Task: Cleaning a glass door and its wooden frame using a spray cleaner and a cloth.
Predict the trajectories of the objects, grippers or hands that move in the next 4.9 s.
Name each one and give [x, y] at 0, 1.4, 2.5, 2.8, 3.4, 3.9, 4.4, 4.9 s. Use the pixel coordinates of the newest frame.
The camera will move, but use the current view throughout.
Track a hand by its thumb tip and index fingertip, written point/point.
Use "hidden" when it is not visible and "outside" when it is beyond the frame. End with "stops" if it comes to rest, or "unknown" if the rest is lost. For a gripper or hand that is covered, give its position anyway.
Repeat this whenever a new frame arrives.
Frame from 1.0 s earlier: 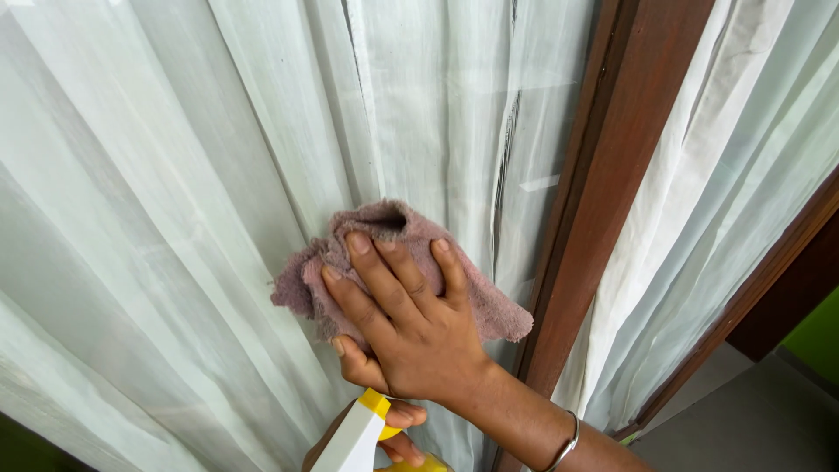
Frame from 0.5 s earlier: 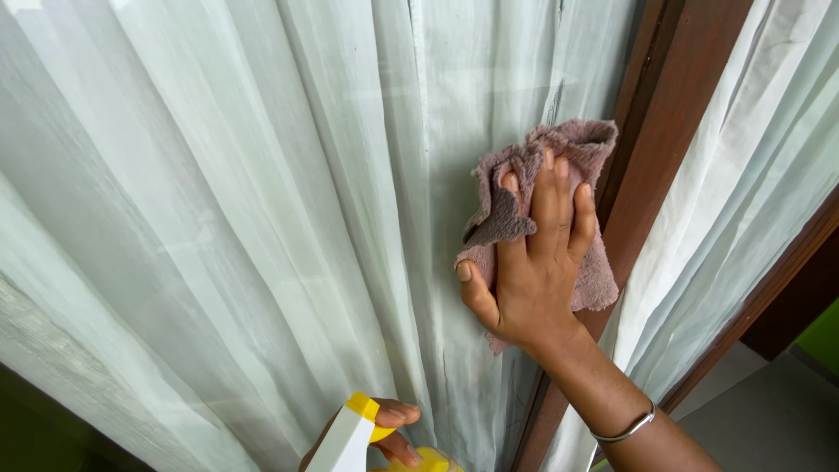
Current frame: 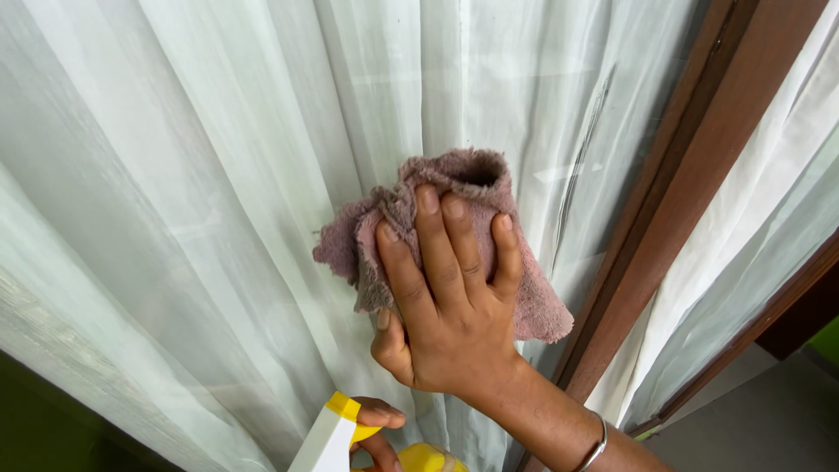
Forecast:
pink cleaning cloth: [443, 243] [305, 306] outside outside outside [56, 378] [365, 361] [559, 192]
yellow spray bottle with white trigger head: [361, 446] outside outside outside outside outside outside [327, 449]
left hand: [363, 462]/[377, 418] outside outside outside outside outside outside outside/[333, 415]
right hand: [381, 303]/[385, 223] [258, 373]/[207, 337] outside outside outside [18, 467]/outside [324, 404]/[287, 393] [491, 236]/[490, 180]

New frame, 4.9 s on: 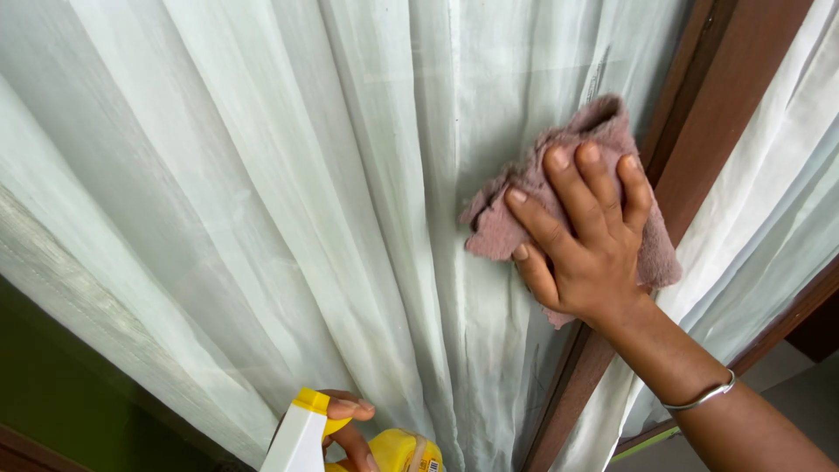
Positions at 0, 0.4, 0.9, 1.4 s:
pink cleaning cloth: [579, 197] [617, 171] [590, 308] [601, 430]
yellow spray bottle with white trigger head: [343, 443] [412, 414] [428, 418] [564, 393]
left hand: outside/[350, 411] [424, 448]/[419, 391] [422, 407]/[430, 406] [579, 414]/[585, 405]
right hand: [508, 240]/[509, 183] [568, 181]/[577, 143] [567, 318]/[565, 307] [622, 444]/[618, 414]

